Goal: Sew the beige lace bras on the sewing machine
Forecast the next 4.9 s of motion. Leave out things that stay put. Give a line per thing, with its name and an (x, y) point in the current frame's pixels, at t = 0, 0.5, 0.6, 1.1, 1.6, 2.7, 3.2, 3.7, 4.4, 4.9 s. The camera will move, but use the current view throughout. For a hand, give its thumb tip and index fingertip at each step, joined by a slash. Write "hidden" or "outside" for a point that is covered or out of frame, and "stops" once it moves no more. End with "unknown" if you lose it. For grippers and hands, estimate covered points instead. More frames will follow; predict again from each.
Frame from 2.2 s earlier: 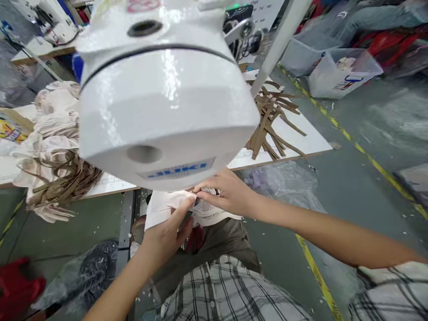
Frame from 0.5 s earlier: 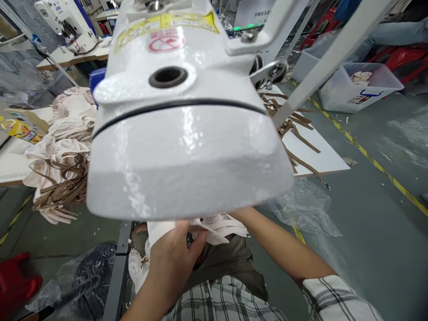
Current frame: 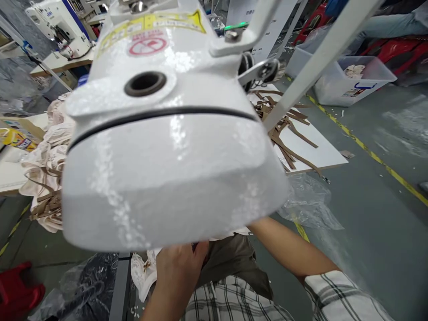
beige lace bra with brown straps: (211, 239) (205, 224) (205, 224) (197, 222) (212, 249) (203, 246) (195, 248) (189, 253) stops
red and yellow handled scissors: hidden (244, 143) (244, 143) (244, 143) (244, 143) (244, 143) (235, 143) (243, 166) (249, 266) (233, 267)
left hand: (199, 232)/(189, 206) (198, 232)/(191, 205) (197, 231)/(189, 206) (199, 236)/(182, 206) (242, 296)/(224, 251) (202, 241)/(206, 255) (200, 234)/(201, 242) (194, 240)/(195, 249) (193, 240)/(196, 253) (192, 245)/(195, 255)

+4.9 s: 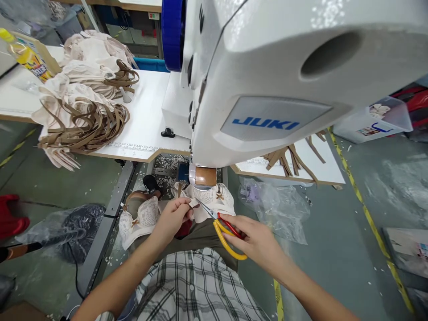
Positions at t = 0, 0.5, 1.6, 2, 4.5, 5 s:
beige lace bra with brown straps: (190, 209) (189, 208) (193, 205) (211, 208) (203, 190) (205, 190)
left hand: (193, 204)/(194, 212) (196, 200)/(193, 211) (204, 214)/(205, 225) (204, 216)/(208, 201) (197, 197)/(204, 172) (198, 196)/(203, 170)
right hand: (227, 231)/(219, 218) (220, 234)/(214, 215) (218, 212)/(209, 204) (229, 190)/(229, 194) unknown

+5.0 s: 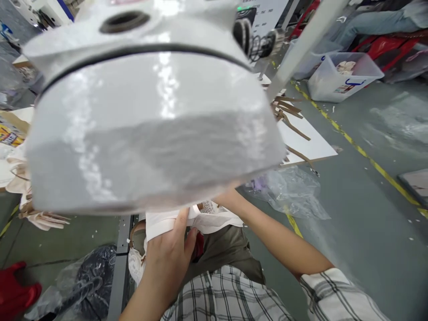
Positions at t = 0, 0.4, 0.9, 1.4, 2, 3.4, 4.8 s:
beige lace bra with brown straps: (194, 219) (194, 217) (192, 221) (192, 221) (199, 243) (216, 235) (220, 224)
left hand: (190, 227)/(185, 199) (197, 229)/(190, 201) (197, 229)/(178, 200) (197, 228)/(178, 197) (225, 267)/(207, 234) (189, 247)/(182, 233) (177, 237)/(173, 232)

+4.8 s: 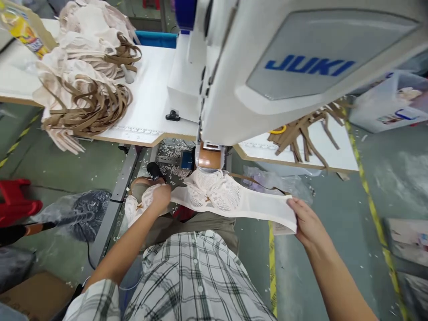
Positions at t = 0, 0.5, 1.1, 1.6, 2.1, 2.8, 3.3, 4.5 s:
beige lace bra with brown straps: (217, 196) (236, 185) (144, 207) (146, 199) stops
beige lace bra with brown straps: (287, 173) (287, 173) (287, 173) (220, 254) (223, 225) (216, 197) (230, 199) (237, 205)
left hand: (175, 195)/(172, 190) (165, 166)/(162, 162) (127, 208)/(128, 218) (201, 225)/(198, 228) (226, 222)/(216, 225) (174, 183)/(174, 177) (228, 198)/(226, 195) (208, 196)/(209, 201)

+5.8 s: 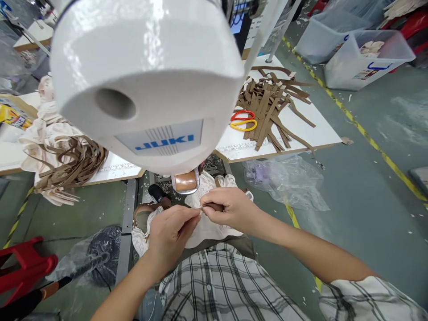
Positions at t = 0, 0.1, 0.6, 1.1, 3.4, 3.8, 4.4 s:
beige lace bra with brown straps: (209, 221) (209, 221) (207, 219) (204, 219) (208, 195) (212, 196) (212, 193)
left hand: (196, 216)/(200, 215) (197, 215)/(201, 215) (198, 212)/(201, 211) (196, 211)/(191, 218) (180, 191)/(185, 177) stops
right hand: (207, 208)/(214, 216) (208, 210)/(212, 218) (206, 213)/(207, 219) (203, 212)/(206, 218) (194, 169)/(182, 162) (196, 167)/(182, 162) (199, 170)/(185, 156)

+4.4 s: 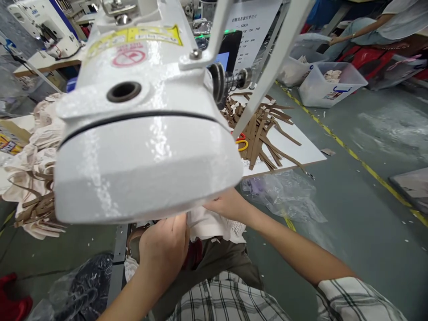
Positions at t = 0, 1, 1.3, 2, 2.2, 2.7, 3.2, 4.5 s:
beige lace bra with brown straps: (213, 225) (176, 297) (167, 289) (197, 264) (201, 263) (216, 249) (205, 265) (200, 262)
red and yellow handled scissors: (241, 143) (241, 143) (241, 143) (241, 143) (241, 143) (241, 143) (241, 168) (222, 266)
left hand: (178, 220)/(184, 208) (141, 270)/(143, 280) (138, 265)/(145, 270) (173, 247)/(179, 248) (173, 247)/(181, 246) (183, 232)/(184, 244) (175, 236)/(180, 244) (178, 237)/(179, 251)
right hand: (198, 198)/(183, 184) (154, 279)/(161, 285) (147, 246)/(149, 245) (182, 249)/(177, 239) (179, 244)/(175, 234) (217, 181)/(206, 177) (238, 162)/(243, 161) (226, 267)/(215, 246)

